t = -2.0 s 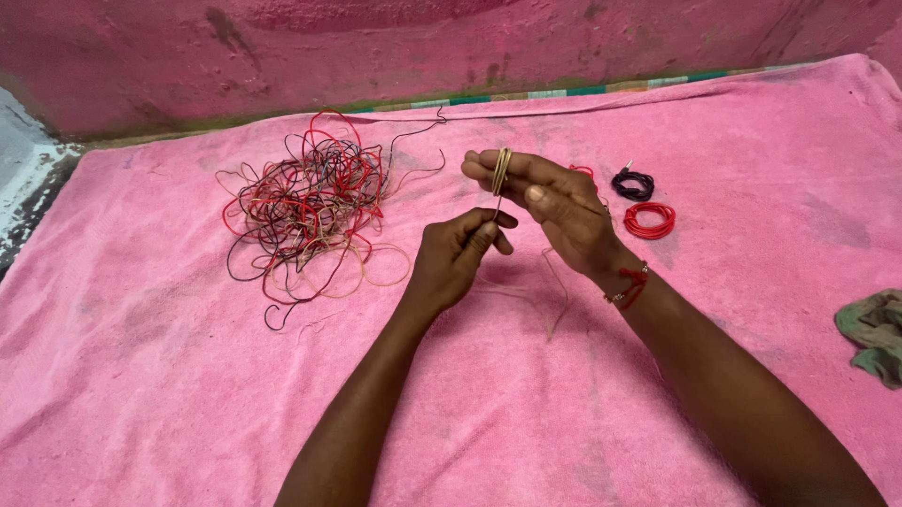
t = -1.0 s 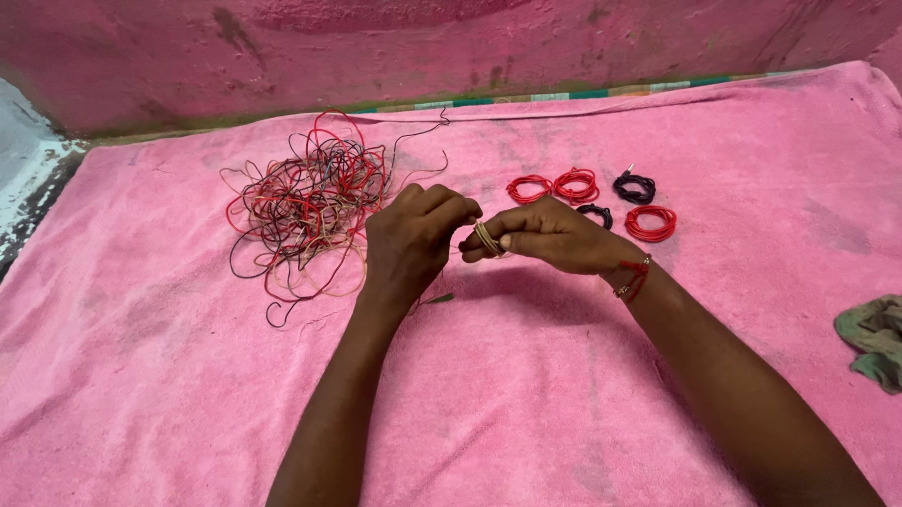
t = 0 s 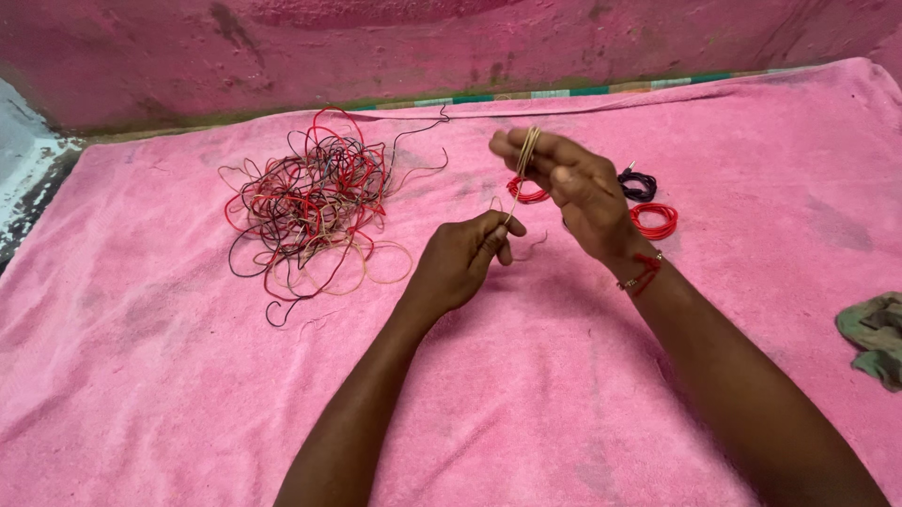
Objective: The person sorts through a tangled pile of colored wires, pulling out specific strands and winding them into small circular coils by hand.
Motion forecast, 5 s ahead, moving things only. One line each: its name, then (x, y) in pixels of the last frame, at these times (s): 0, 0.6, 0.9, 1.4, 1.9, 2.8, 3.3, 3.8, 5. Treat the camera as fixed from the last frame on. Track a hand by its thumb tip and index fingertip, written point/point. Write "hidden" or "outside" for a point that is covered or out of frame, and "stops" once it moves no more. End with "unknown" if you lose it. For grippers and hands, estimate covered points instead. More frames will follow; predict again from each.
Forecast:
tan wire coil: (527, 152) (493, 219) (494, 236) (493, 234) (512, 162) (489, 241) (487, 229) (518, 162) (480, 248)
left hand: (503, 228)/(514, 231) (483, 226)/(472, 225) (473, 230)/(477, 225) (476, 215)/(485, 212) (495, 218)/(510, 217) (474, 219)/(461, 214) (461, 210)/(468, 201) (499, 227)/(512, 220) (460, 211)/(473, 213)
right hand: (558, 171)/(515, 130) (508, 229)/(482, 224) (505, 238)/(487, 247) (502, 236)/(479, 237) (543, 187)/(503, 135) (499, 252)/(480, 251) (499, 238)/(471, 232) (539, 183)/(505, 139) (489, 249)/(469, 254)

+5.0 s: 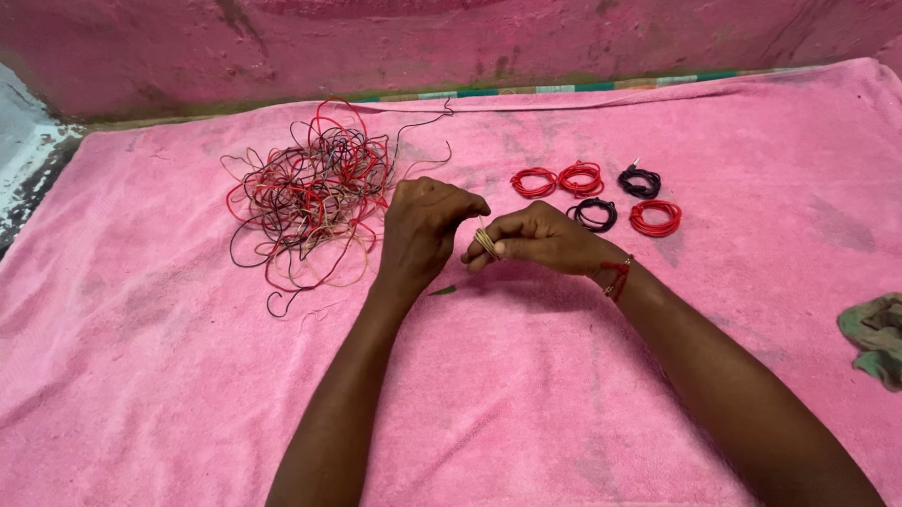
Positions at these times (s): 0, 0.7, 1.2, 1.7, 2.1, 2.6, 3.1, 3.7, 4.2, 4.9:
tan wire coil: (486, 244) (497, 210) (503, 206) (494, 229) (496, 242) (490, 219) stops
left hand: (466, 207)/(479, 208) (484, 212)/(491, 203) (477, 209)/(493, 205) (476, 214)/(494, 206) (483, 233)/(495, 211) (474, 206)/(482, 192) (485, 207)/(478, 186) (472, 208)/(476, 194) (479, 220)/(487, 199) (487, 207)/(481, 201)
right hand: (495, 245)/(474, 250) (509, 201)/(484, 204) (512, 203)/(485, 198) (501, 235)/(481, 231) (501, 242)/(484, 241) (498, 213)/(495, 207) (492, 213)/(487, 205) (497, 210)/(493, 203) (498, 204)/(496, 197) (493, 207)/(490, 202)

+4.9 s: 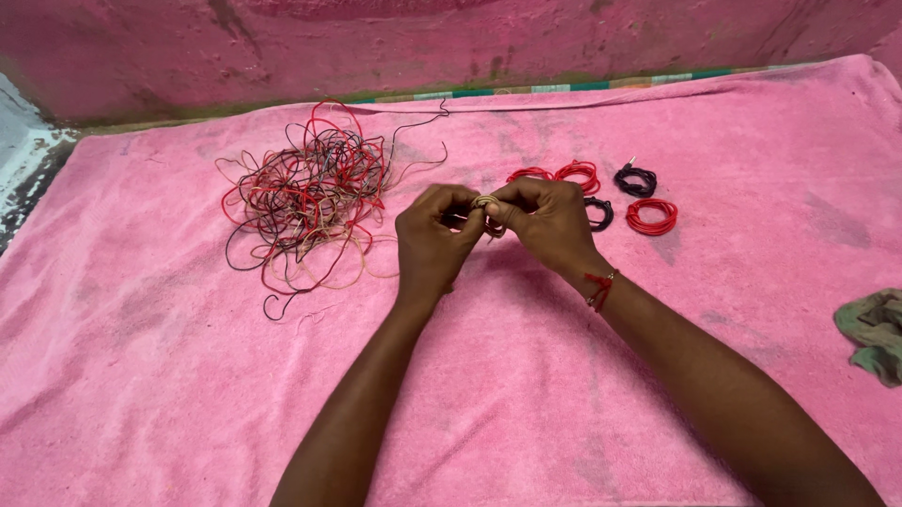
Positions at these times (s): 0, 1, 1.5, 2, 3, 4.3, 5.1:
left hand: (483, 207)/(477, 201) (486, 219)/(480, 212) (486, 220)/(473, 219) (486, 219)/(474, 218) (479, 216)/(476, 207) (472, 204)/(443, 170) (477, 218)/(485, 191)

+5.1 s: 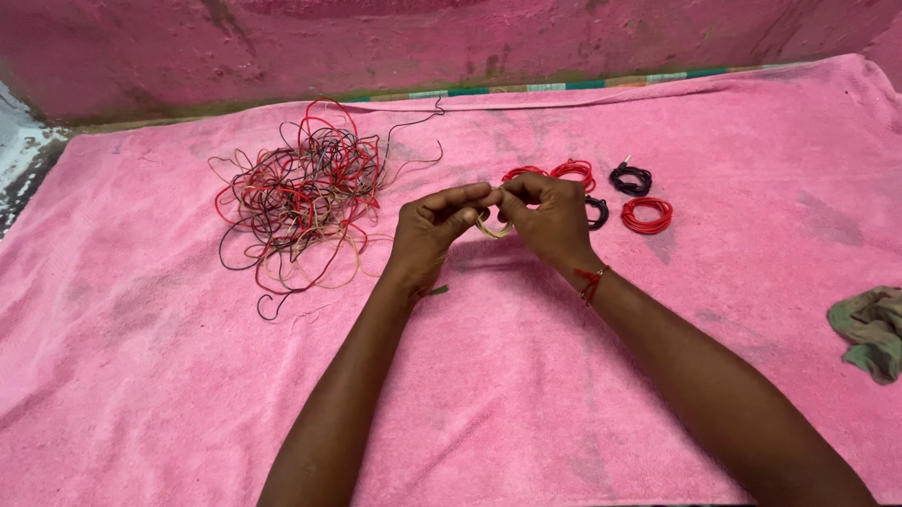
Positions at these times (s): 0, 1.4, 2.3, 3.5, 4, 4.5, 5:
left hand: (476, 213)/(485, 186) (481, 205)/(477, 197) (471, 229)/(482, 216) (485, 214)/(477, 206) (482, 202)/(475, 195) (480, 212)/(471, 198) (471, 212)/(475, 204)

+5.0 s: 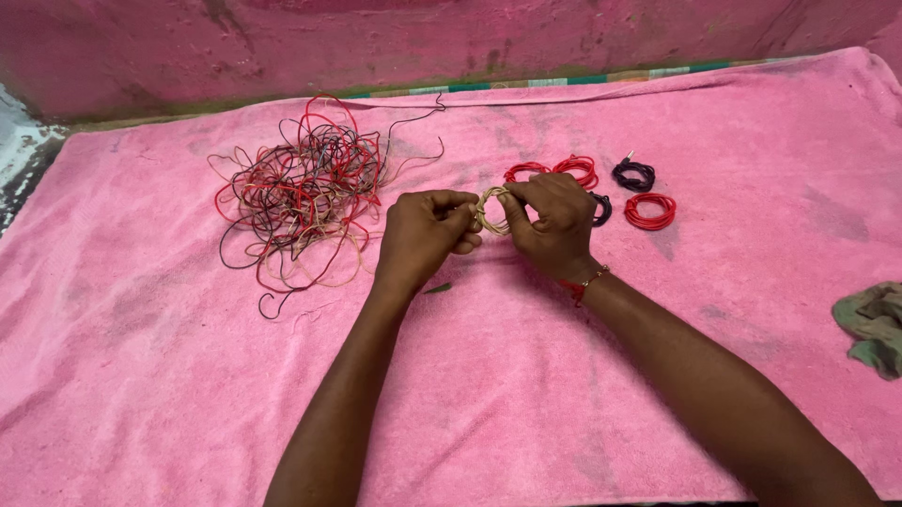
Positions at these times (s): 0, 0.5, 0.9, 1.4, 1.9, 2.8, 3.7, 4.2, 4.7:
tan wire coil: (495, 210) (497, 209) (496, 211) (493, 208) (490, 206) (532, 230) (550, 197) stops
left hand: (472, 211)/(475, 203) (475, 225)/(482, 212) (487, 233)/(493, 216) (485, 214)/(487, 210) (474, 202)/(470, 196) (503, 235)/(502, 216) (525, 190)/(518, 187) (527, 196)/(524, 188) (518, 195)/(519, 183)
right hand: (501, 193)/(508, 189) (500, 190)/(508, 183) (502, 193)/(507, 186) (499, 191)/(504, 184) (504, 192)/(499, 197) (546, 218)/(544, 226) (550, 202)/(562, 193) (548, 223)/(565, 198) (552, 225)/(568, 196)

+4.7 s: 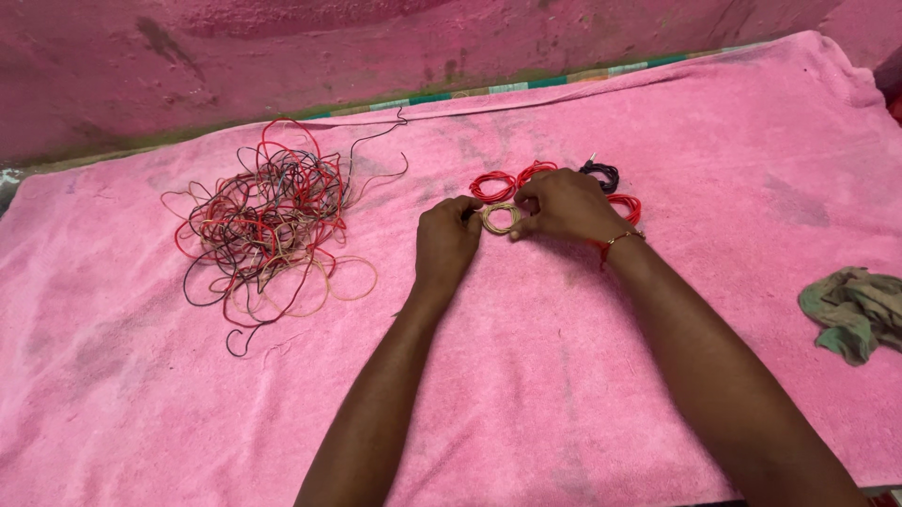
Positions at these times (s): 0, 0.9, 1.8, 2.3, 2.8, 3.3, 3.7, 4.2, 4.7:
tan wire coil: (500, 218) hidden (470, 233) stops
tangled pile of colored wires: (264, 221) (264, 221) (264, 221) (252, 222) (261, 223) (268, 220) (226, 231) stops
long red wire strand: hidden hidden hidden (336, 199) (409, 100) (442, 83) (375, 268) (362, 225) (352, 157)
left hand: (477, 213)/(477, 201) (416, 248)/(417, 214) (319, 214)/(318, 204) (315, 216)/(318, 211) (227, 224)/(229, 215) (223, 226)/(209, 232) (319, 203)/(318, 209) (348, 228)/(334, 200) (296, 234)/(290, 218)
right hand: (513, 241)/(528, 210) (444, 259)/(439, 248) (364, 239)/(356, 220) (354, 179)/(342, 172) (469, 61)/(458, 71) (504, 36)/(497, 43) (379, 196)/(363, 176) (347, 201)/(337, 196) (408, 101)/(392, 128)

